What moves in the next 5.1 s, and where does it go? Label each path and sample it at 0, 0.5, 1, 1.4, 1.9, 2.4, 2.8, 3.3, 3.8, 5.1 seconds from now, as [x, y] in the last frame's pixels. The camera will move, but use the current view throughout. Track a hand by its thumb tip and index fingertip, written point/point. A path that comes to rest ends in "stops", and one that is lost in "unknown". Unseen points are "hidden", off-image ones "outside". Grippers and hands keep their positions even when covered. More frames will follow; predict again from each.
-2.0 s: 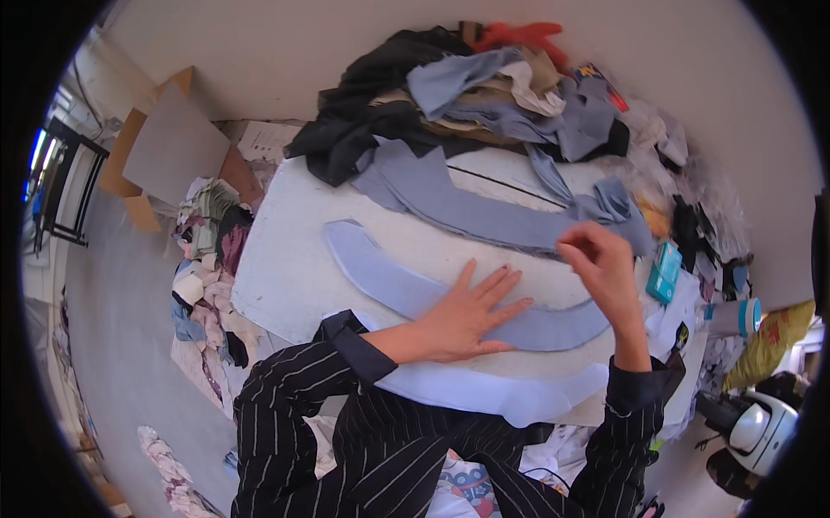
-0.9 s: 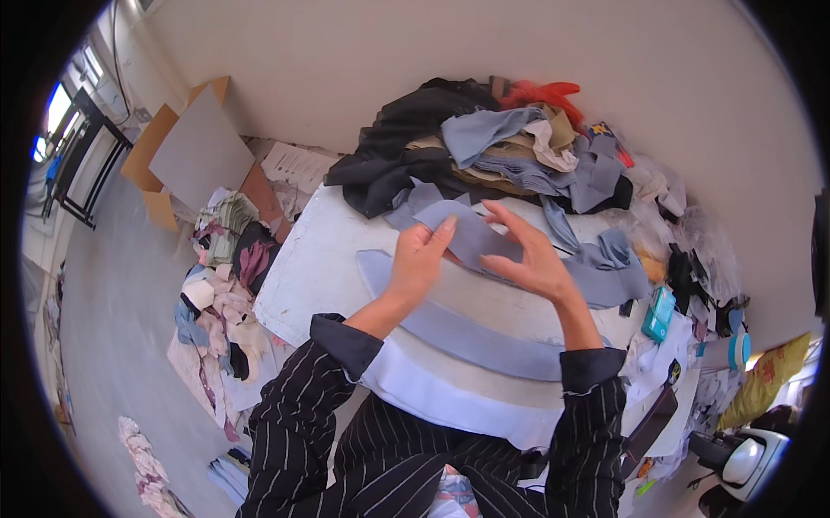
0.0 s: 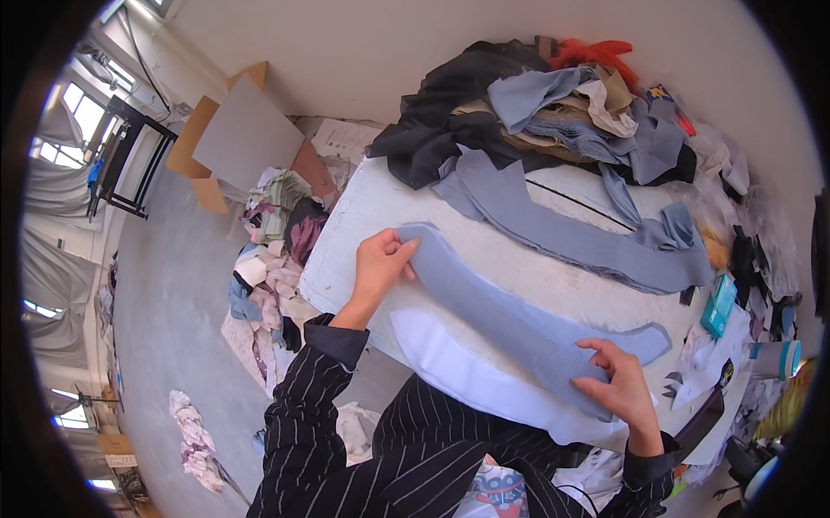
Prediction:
grey-blue curved fabric strip: [503, 320] [502, 317] [509, 321] [513, 326] [519, 328] [519, 326] [523, 327] [525, 325] [512, 312] [512, 312]
white translucent interfacing strip: [495, 386] [495, 386] [495, 386] [495, 386] [495, 386] [495, 386] [495, 386] [495, 386] [503, 383] [588, 395]
left hand: [418, 242]/[411, 250] [416, 240]/[404, 232] [453, 255]/[457, 222] [514, 311]/[528, 273] [520, 319]/[538, 276] unknown
right hand: [576, 387]/[582, 348] [575, 366]/[581, 327] [580, 353]/[586, 317] [579, 352]/[587, 312] [604, 351]/[614, 311] [643, 359]/[657, 320] [649, 347]/[668, 314] [667, 324]/[665, 322] [453, 370]/[460, 352] [612, 403]/[607, 386]

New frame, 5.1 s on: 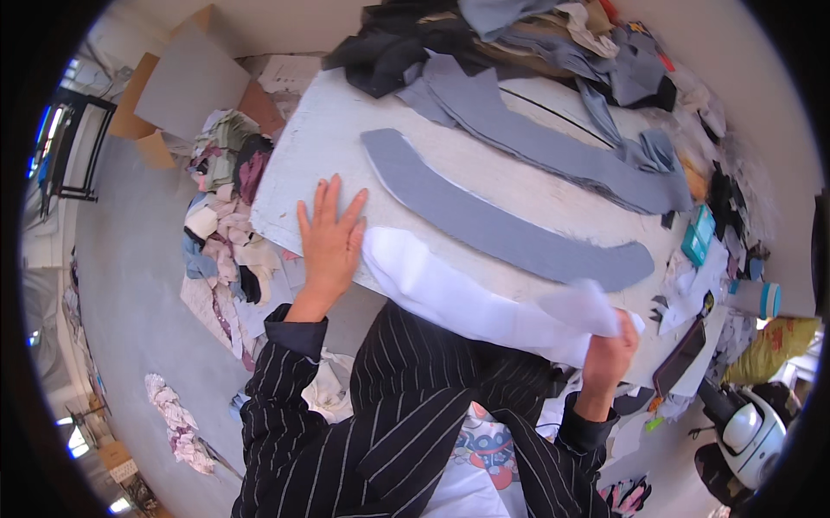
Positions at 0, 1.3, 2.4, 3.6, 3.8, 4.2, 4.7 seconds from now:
white translucent interfacing strip: [571, 317] [522, 302] [468, 250] [483, 242] stops
left hand: [358, 225]/[363, 194] [486, 265]/[494, 253] [373, 169]/[369, 170] [425, 175]/[421, 136] [428, 177]/[425, 133] [470, 216]/[477, 174] [491, 234]/[506, 186]
right hand: [604, 322]/[597, 304] [529, 327]/[549, 252] [562, 298]/[567, 256] [572, 268]/[581, 228] [570, 264]/[580, 226] [591, 273]/[600, 232] [594, 266]/[606, 227]

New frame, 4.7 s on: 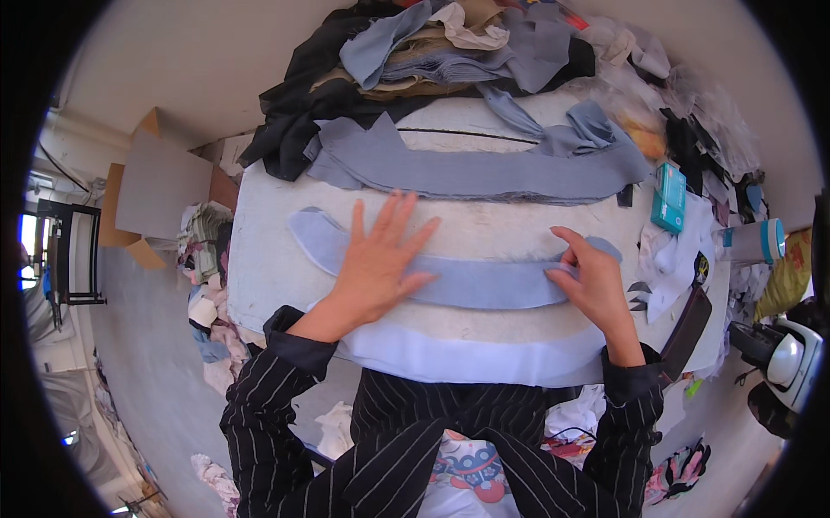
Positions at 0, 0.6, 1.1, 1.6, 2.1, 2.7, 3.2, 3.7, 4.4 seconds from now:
grey-blue curved fabric strip: [469, 175] [469, 175] [469, 175] [469, 175] [502, 174] [493, 174] [478, 175] [464, 167] [430, 288]
left hand: [432, 278]/[435, 225] [472, 304]/[481, 247] [467, 310]/[479, 253] [470, 308]/[485, 252] [418, 282]/[421, 262] [361, 161]/[384, 156] [373, 159]/[391, 162] [311, 130]/[326, 144] [305, 242]/[304, 240]
right hand: [555, 275]/[556, 232] [592, 275]/[600, 235] [597, 271]/[606, 231] [602, 234]/[598, 235] [383, 162]/[388, 150] [380, 163]/[370, 143] [548, 168]/[542, 107] [605, 223]/[594, 185] [505, 335]/[501, 295]

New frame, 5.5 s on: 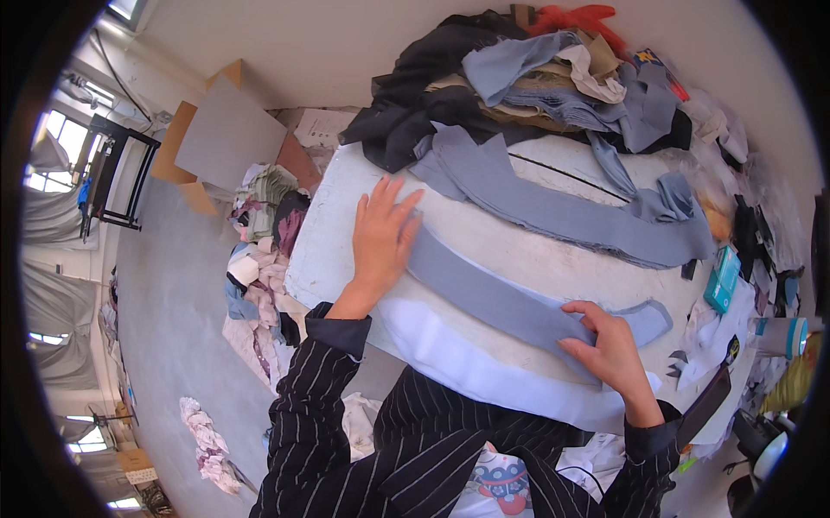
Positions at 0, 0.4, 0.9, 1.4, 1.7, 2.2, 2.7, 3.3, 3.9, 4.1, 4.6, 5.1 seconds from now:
grey-blue curved fabric strip: [495, 299] [499, 304] [514, 313] [508, 312] [505, 308] [515, 312] [514, 311] [515, 308] [503, 292] stops
left hand: [418, 222]/[417, 196] [442, 241]/[444, 207] [495, 291]/[506, 252] [491, 286]/[505, 252] [538, 328]/[562, 282] [544, 333]/[566, 284] [544, 335]/[564, 285] [548, 333]/[568, 284] [381, 235]/[387, 223] [366, 243]/[371, 232] [408, 321]/[411, 302] [407, 315]/[414, 290]
right hand: [564, 347]/[568, 310] [569, 332]/[575, 296] [588, 344]/[598, 302] [602, 326]/[614, 290] [601, 327]/[613, 291] [646, 342]/[661, 302] [649, 331]/[668, 297] [659, 290]/[649, 290] [493, 182]/[502, 172] [491, 184]/[498, 174] [442, 330]/[448, 326] [462, 331]/[461, 326]

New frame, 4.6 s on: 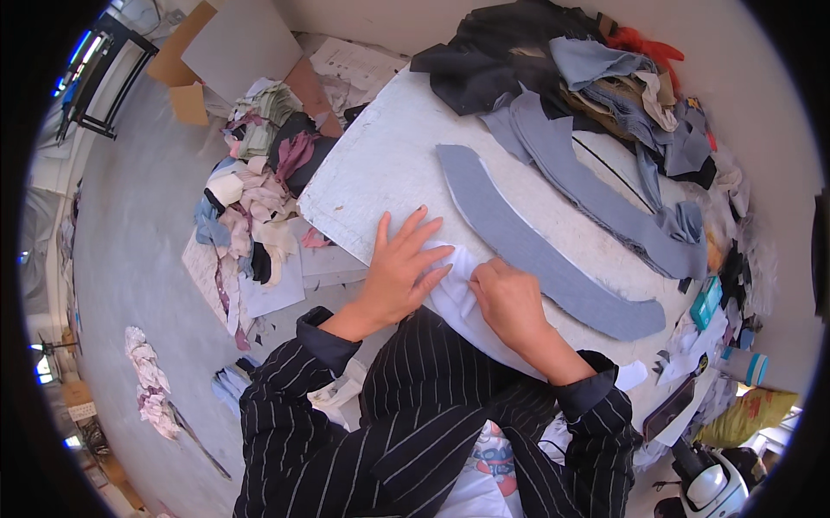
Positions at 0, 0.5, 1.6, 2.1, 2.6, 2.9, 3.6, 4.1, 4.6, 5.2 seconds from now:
white translucent interfacing strip: [506, 339] [511, 334] [513, 335] [517, 294] [519, 261] [523, 264] [532, 277] [535, 281] stops
left hand: [440, 271]/[447, 251] [436, 265]/[451, 240] [444, 243]/[456, 246] [448, 190]/[444, 191] [437, 162]/[427, 162] [454, 167]/[453, 141] [498, 205]/[513, 171] [524, 253]/[541, 218] [548, 296]/[577, 262] [548, 298]/[574, 261]
right hand: [472, 287]/[480, 284] [505, 290]/[505, 285] [564, 377]/[558, 332] [602, 370]/[611, 330] [601, 333]/[611, 295] [604, 327]/[613, 292] [604, 315]/[619, 281] [630, 323]/[650, 291] [632, 324]/[654, 294] [642, 326]/[663, 301]

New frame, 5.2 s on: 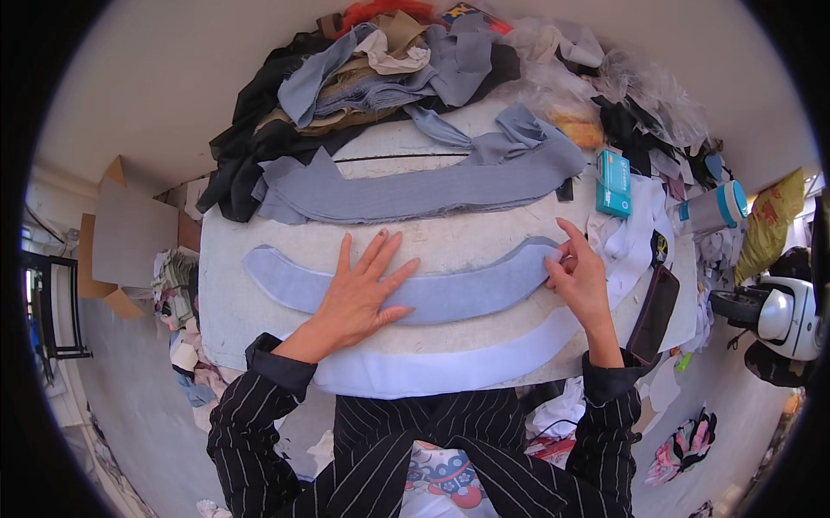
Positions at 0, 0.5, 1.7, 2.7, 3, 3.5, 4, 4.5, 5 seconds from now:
white translucent interfacing strip: [409, 298] [407, 298] [386, 292] [386, 292] hidden hidden hidden hidden hidden
grey-blue curved fabric strip: [415, 192] [415, 192] [439, 185] [402, 315] [382, 297] [380, 295] [385, 299] [390, 299] [407, 301]
left hand: [410, 313]/[414, 263] [412, 314]/[416, 263] [294, 196]/[329, 198] [278, 284]/[279, 281] [264, 267]/[263, 267] [264, 256]/[262, 256] [303, 265]/[297, 235] [351, 281]/[344, 239] [371, 293]/[362, 245]
right hand: [548, 265]/[557, 224] [545, 236]/[542, 238] [324, 199]/[321, 192] [481, 348]/[472, 308] [442, 329]/[433, 290] [433, 320]/[425, 280] [434, 311]/[424, 272] [439, 301]/[429, 261] [479, 288]/[472, 244]

